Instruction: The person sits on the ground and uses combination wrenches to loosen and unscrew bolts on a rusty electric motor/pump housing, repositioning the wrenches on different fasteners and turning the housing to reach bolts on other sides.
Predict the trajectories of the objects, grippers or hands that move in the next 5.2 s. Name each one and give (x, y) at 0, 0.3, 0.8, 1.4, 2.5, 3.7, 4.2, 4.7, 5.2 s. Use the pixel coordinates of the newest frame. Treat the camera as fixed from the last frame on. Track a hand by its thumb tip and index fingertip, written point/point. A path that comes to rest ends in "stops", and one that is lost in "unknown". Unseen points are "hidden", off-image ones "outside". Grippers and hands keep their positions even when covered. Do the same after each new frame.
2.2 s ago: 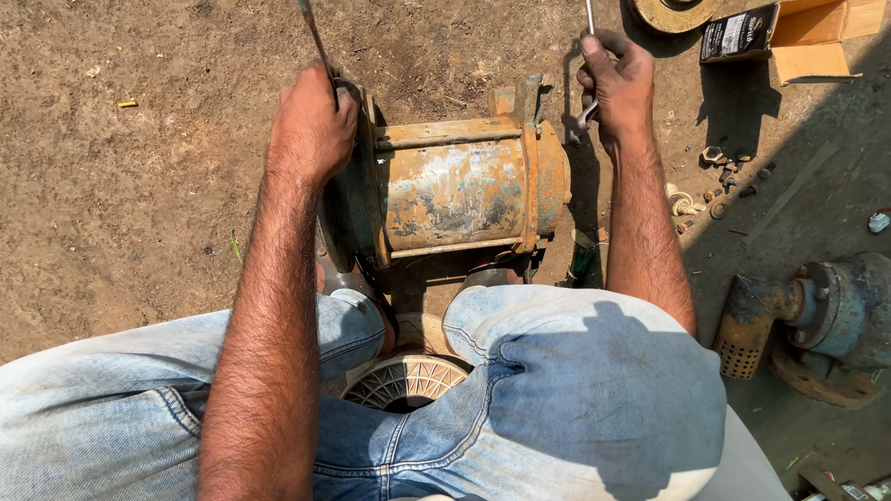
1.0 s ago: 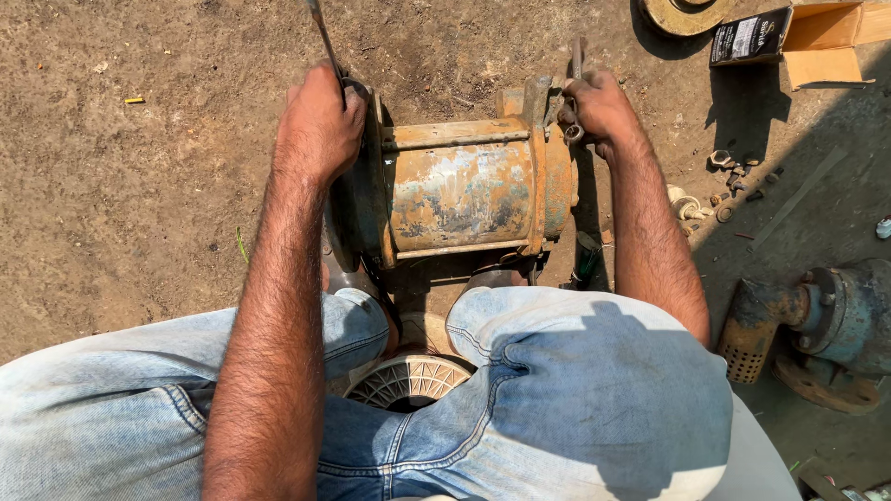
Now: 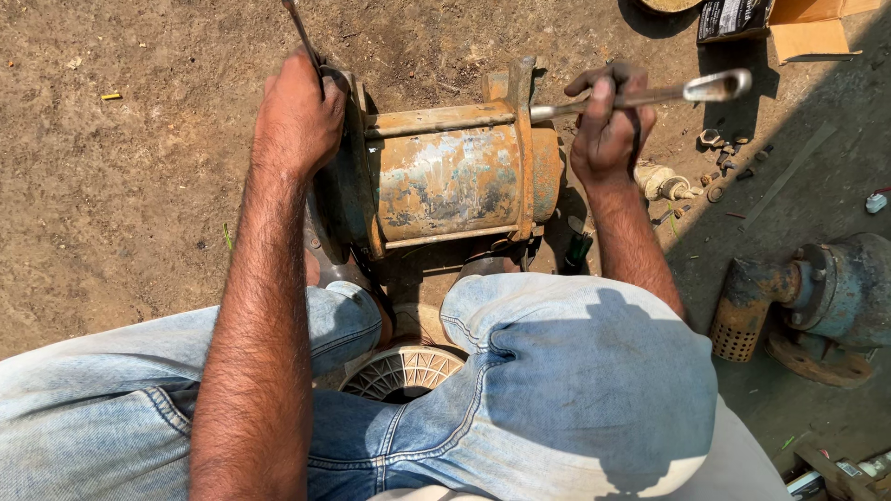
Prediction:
silver offset ring spanner: (633, 97) (543, 63) (551, 73) (605, 176) (544, 69) (604, 129) (612, 134) (688, 131) (571, 190)
dark open-ended wrench: (306, 42) (303, 35) (308, 38) (305, 39) (311, 38) (301, 40) (309, 40) (299, 72) (293, 79)
left hand: (331, 81)/(320, 83) (333, 77)/(316, 78) (332, 82)/(319, 83) (331, 77)/(319, 77) (338, 86)/(323, 80) (325, 67)/(315, 62) (331, 70)/(318, 58) (334, 100)/(323, 108) (326, 93)/(320, 111)
right hand: (599, 84)/(590, 84) (544, 38)/(544, 44) (550, 68)/(541, 54) (586, 167)/(589, 159) (556, 71)/(549, 60) (594, 125)/(589, 114) (607, 126)/(605, 122) (664, 124)/(672, 109) (554, 188)/(571, 188)

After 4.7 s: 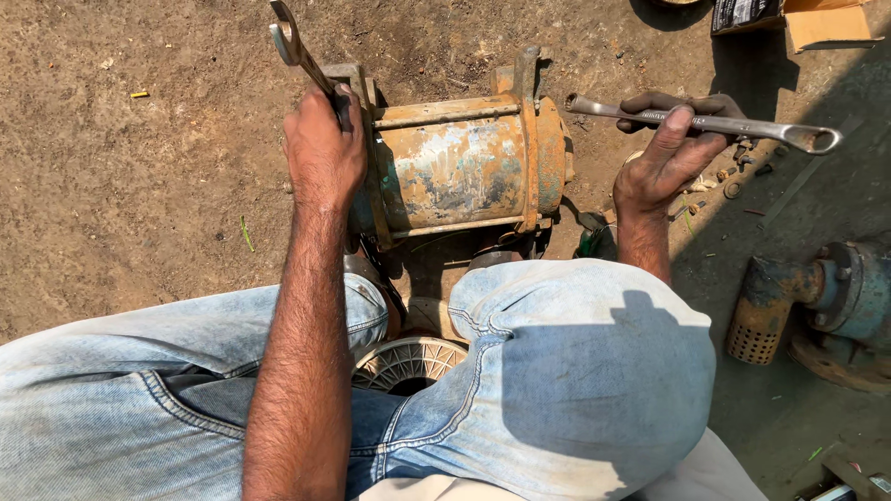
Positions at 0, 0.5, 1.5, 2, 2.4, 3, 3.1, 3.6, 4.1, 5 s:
silver offset ring spanner: (700, 122) (581, 185) (594, 182) (519, 62) (509, 62) stops
dark open-ended wrench: (315, 72) (309, 79) (275, 83) (314, 82) (317, 77) (303, 72) (303, 73) (315, 65) (283, 58) (348, 43)
left hand: (348, 99)/(338, 108) (340, 92)/(334, 110) (327, 96)/(316, 118) (348, 112)/(338, 114) (351, 116)/(341, 118) (341, 92)/(336, 101) (343, 93)/(339, 108) (346, 87)/(337, 91) (293, 56)/(315, 69) (362, 62)/(357, 57)
right hand: (678, 118)/(688, 103) (567, 186)/(584, 185) (580, 175)/(590, 160) (543, 45)/(541, 43) (554, 90)/(556, 87) (545, 116)/(548, 99) (548, 123)/(551, 96) (551, 113)/(557, 92) (561, 100)/(565, 81) (571, 110)/(573, 88)

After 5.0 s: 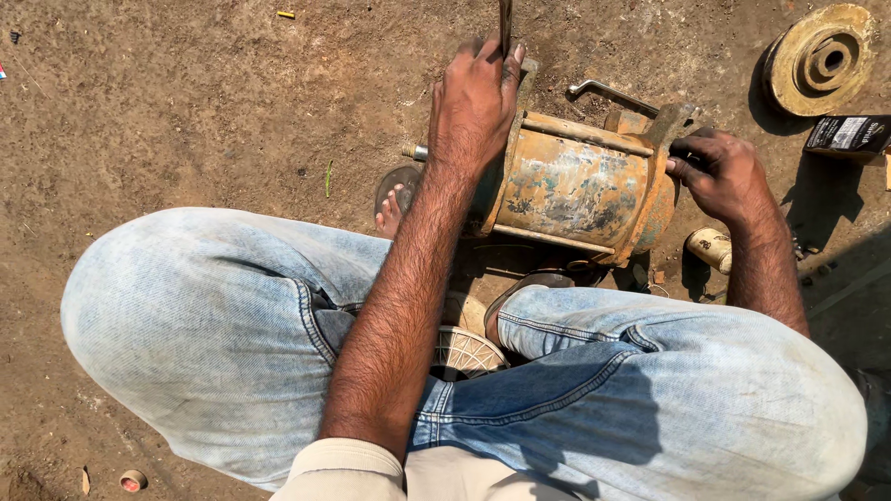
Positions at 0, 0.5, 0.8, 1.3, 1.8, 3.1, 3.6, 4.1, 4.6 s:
silver offset ring spanner: (635, 104) (635, 104) (635, 104) (609, 111) (667, 99) (653, 115) (729, 224) (679, 246) (734, 137)
dark open-ended wrench: (505, 31) (484, 42) (450, 49) (431, 64) (420, 68) (419, 65) (432, 65) (440, 66) (452, 61)
left hand: (514, 52)/(503, 46) (485, 67)/(470, 55) (473, 77)/(456, 85) (451, 114)/(445, 106) (449, 107)/(434, 110) (443, 113)/(428, 114) (456, 113)/(441, 112) (469, 98)/(444, 110) (478, 92)/(453, 108)
right hand: (665, 165)/(673, 146) (638, 169)/(646, 152) (624, 170)/(631, 153) (630, 128)/(640, 107) (689, 144)/(691, 121) (651, 92)/(648, 107) (696, 191)/(699, 199) (645, 212)/(656, 212) (733, 127)/(738, 132)

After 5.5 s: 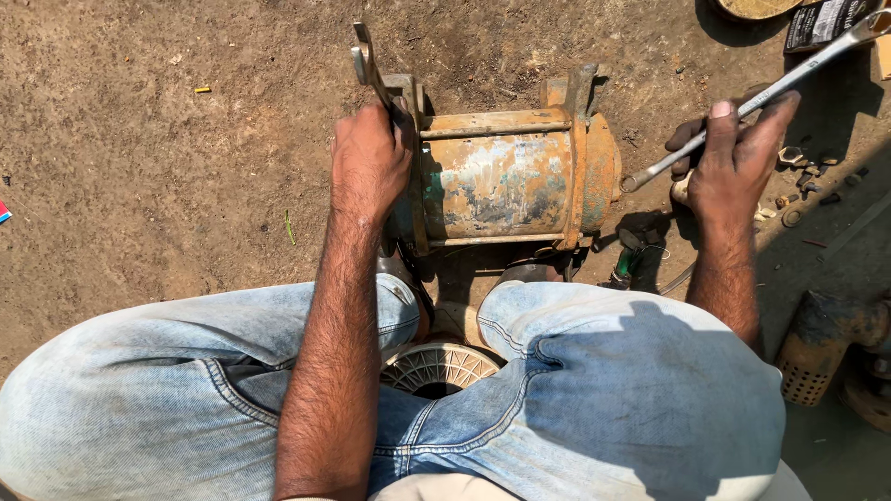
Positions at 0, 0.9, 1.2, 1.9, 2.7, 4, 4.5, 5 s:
silver offset ring spanner: (745, 109) (654, 59) (663, 43) (618, 212) (663, 193) (698, 175) (620, 207) (651, 41)
dark open-ended wrench: (381, 90) (365, 84) (372, 84) stops
right hand: (724, 109)/(756, 87) (643, 66)/(651, 58) outside (597, 197)/(611, 197) (641, 160)/(653, 186) (679, 148)/(702, 136) (600, 208)/(617, 213) outside

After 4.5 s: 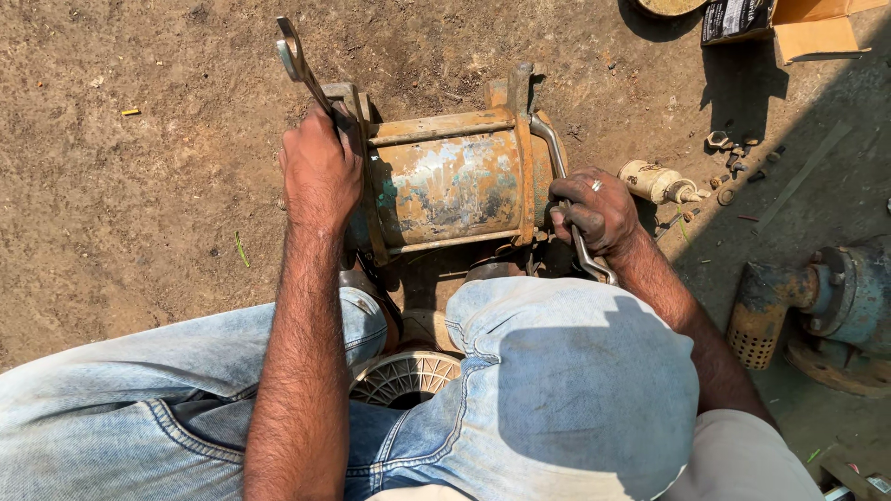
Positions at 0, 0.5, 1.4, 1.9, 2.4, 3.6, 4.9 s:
silver offset ring spanner: (568, 202) (582, 43) (588, 125) (663, 62) (569, 195) (613, 131) (620, 49)
dark open-ended wrench: (316, 89) (317, 93) (312, 92) (323, 87) (314, 86) (309, 53) (336, 60)
left hand: (347, 126)/(335, 126) (348, 129)/(336, 129) (341, 132)/(332, 128) (352, 129)/(339, 131) (345, 128)/(327, 121) (335, 66)/(328, 66) (356, 34)/(353, 86)
right hand: (550, 204)/(567, 207) (580, 1)/(583, 4) (565, 112)/(570, 125) (652, 52)/(637, 62) (555, 196)/(571, 210) (601, 94)/(588, 95) outside/(613, 20)

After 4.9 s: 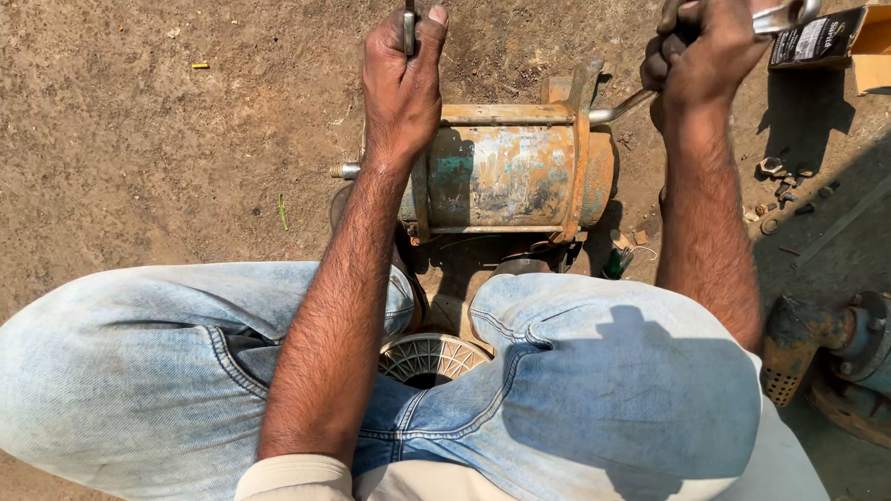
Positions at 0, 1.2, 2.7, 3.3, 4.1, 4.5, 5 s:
silver offset ring spanner: (689, 63) (629, 184) (641, 103) (679, 291) outside outside outside
dark open-ended wrench: (409, 39) (390, 31) (361, 27) outside outside outside outside
hammer with shiny steel handle: hidden hidden hidden (580, 431) (580, 431) (514, 395) (574, 446)
left hand: (434, 16)/(420, 67) outside/(404, 57) (388, 3)/(370, 54) (233, 31)/(218, 35) (579, 4)/(566, 13) outside outside/(171, 7)
right hand: (725, 3)/(687, 32) (626, 205)/(617, 183) (632, 65)/(610, 78) (685, 251)/(671, 249) (689, 275)/(667, 270) (496, 383)/(492, 409) (563, 433)/(565, 437)

